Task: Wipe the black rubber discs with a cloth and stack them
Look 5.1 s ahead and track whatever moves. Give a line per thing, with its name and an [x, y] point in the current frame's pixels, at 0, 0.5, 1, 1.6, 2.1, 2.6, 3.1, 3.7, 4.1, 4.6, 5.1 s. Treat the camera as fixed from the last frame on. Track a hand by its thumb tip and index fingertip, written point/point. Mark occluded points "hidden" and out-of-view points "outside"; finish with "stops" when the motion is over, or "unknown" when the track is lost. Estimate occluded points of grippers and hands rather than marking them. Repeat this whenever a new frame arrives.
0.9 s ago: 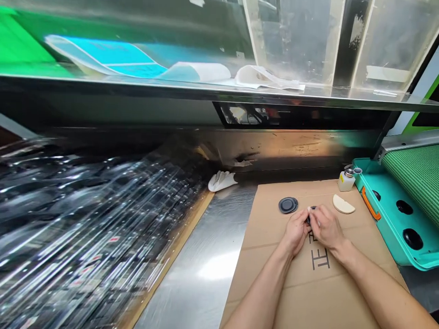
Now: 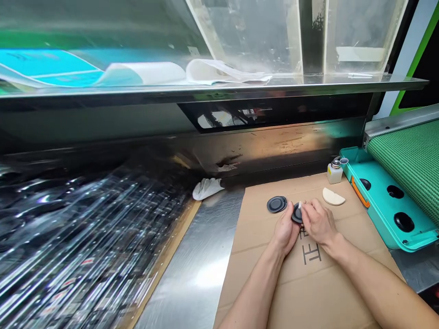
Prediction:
black rubber disc: [297, 215] [291, 212] [294, 212] [294, 213] [295, 211] [292, 217] [292, 212] [290, 210] [305, 222] stops
small white cloth: [300, 205] [316, 204] [323, 242] [323, 242] [323, 242] [323, 242] [323, 242] [307, 210] [306, 213] [313, 202] [335, 162]
cream half-round sponge: [333, 196] [333, 196] [306, 202] [309, 200] [300, 223] [296, 211] [325, 197] [330, 197] stops
left hand: [294, 201]/[305, 202] [285, 204]/[296, 201] [286, 203]/[297, 200] [286, 203]/[297, 200] [290, 203]/[301, 202] [291, 204]/[301, 200] [284, 205]/[294, 197] [282, 201]/[301, 205] [301, 204]/[314, 216] [299, 203]/[311, 213] [300, 200]/[312, 211]
right hand: [302, 213]/[299, 213] [318, 201]/[319, 207] [304, 212]/[303, 202] [305, 210]/[305, 197] [303, 230]/[296, 220] [299, 211]/[300, 201] [324, 197]/[328, 188] [311, 206]/[308, 207] [309, 211]/[308, 211] [316, 199]/[314, 200] [343, 156]/[343, 158]

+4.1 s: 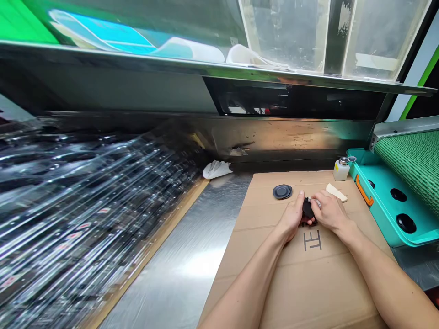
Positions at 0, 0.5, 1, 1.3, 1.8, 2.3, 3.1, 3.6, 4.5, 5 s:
black rubber disc: [308, 209] [306, 207] [308, 208] [307, 207] [304, 203] [306, 208] [308, 210] [307, 212] [298, 205] [302, 198]
small white cloth: [310, 199] [318, 189] [341, 158] [342, 158] [320, 156] [304, 198] [307, 199] [307, 202] [302, 200] [296, 203]
left hand: [306, 191]/[317, 205] [304, 189]/[314, 202] [305, 187]/[315, 201] [304, 185]/[314, 199] [296, 183]/[309, 197] [303, 187]/[311, 206] [309, 191]/[314, 212] [308, 192]/[313, 209] [295, 192]/[307, 193] [295, 191]/[308, 192]
right hand: [312, 200]/[310, 202] [321, 190]/[318, 191] [348, 155]/[349, 157] [349, 154]/[349, 157] [326, 156]/[328, 156] [311, 198]/[310, 203] [313, 200]/[312, 207] [312, 201]/[310, 206] [305, 204]/[301, 202] [299, 208]/[293, 207]

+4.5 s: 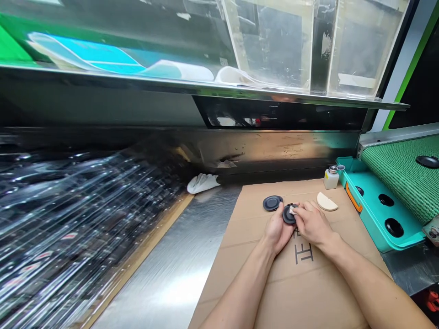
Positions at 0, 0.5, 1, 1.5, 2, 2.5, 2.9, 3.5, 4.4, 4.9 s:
small white cloth: [292, 210] [287, 213] [299, 206] [297, 202] [289, 217] [288, 202] [289, 210] [293, 212] [301, 201] [297, 206]
right hand: [296, 213]/[292, 211] [290, 218]/[284, 218] [300, 212]/[297, 213] [300, 203]/[296, 201] [296, 217]/[294, 217] [289, 209]/[287, 211] [292, 215]/[287, 214] [297, 212]/[295, 213] [305, 203]/[301, 203] [300, 210]/[296, 211]

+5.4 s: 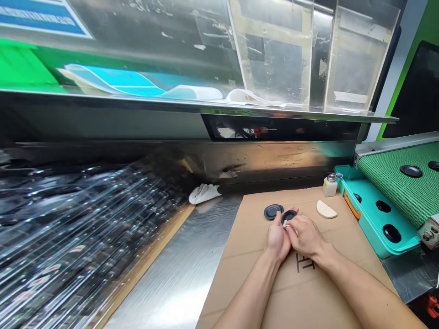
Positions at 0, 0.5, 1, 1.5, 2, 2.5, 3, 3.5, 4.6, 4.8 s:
black rubber disc: [289, 218] [287, 219] [292, 220] [295, 222] [292, 218] [289, 220] [284, 219] [288, 217] [297, 218] [298, 219]
small white cloth: [285, 224] [281, 227] [299, 204] [302, 208] [295, 216] [302, 210] [315, 233] stops
cream half-round sponge: [326, 210] [326, 210] [326, 210] [326, 210] [326, 210] [326, 210] [320, 208] [298, 208] [316, 207] [316, 207]
left hand: [282, 212]/[293, 209] [280, 210]/[291, 208] [287, 211]/[296, 207] [288, 213]/[297, 208] [288, 213]/[296, 208] [282, 213]/[290, 207] [278, 213]/[284, 205] [283, 211]/[291, 206] [308, 222]/[288, 199] [309, 223]/[289, 197]
right hand: [289, 227]/[285, 229] [288, 231]/[283, 234] [300, 219]/[296, 219] [299, 222]/[296, 223] [292, 227]/[288, 227] [300, 223]/[297, 223] [317, 213]/[319, 206] [292, 224]/[290, 215] [315, 213]/[315, 207] [315, 212]/[316, 207]

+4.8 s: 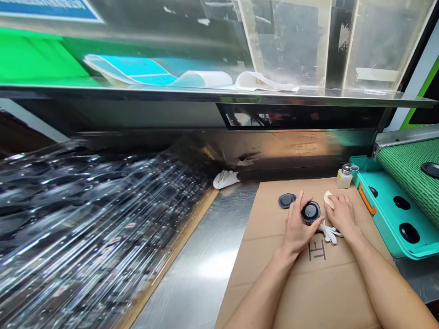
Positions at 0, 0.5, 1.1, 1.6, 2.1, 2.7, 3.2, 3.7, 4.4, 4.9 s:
black rubber disc: [311, 212] [307, 210] [306, 218] [309, 223] [308, 217] [307, 210] [304, 209] [306, 224] [291, 201] [287, 199]
small white cloth: [330, 233] [330, 233] [314, 220] hidden hidden [329, 232] [329, 232] [323, 231] [322, 214] [316, 217]
left hand: [321, 217]/[302, 190] [316, 212]/[305, 195] [302, 204]/[311, 211] [308, 206]/[312, 221] [305, 204]/[312, 213] [320, 218]/[303, 194] [313, 212]/[303, 196] [313, 228]/[310, 213] [294, 205]/[292, 192] [372, 174]/[366, 162]
right hand: [328, 204]/[328, 198] [326, 202]/[328, 197] [315, 207]/[311, 210] [313, 212]/[311, 217] [315, 212]/[314, 216] [323, 204]/[323, 198] [323, 202]/[323, 198] [320, 233]/[323, 228] [317, 217]/[316, 215] [306, 220]/[309, 215]

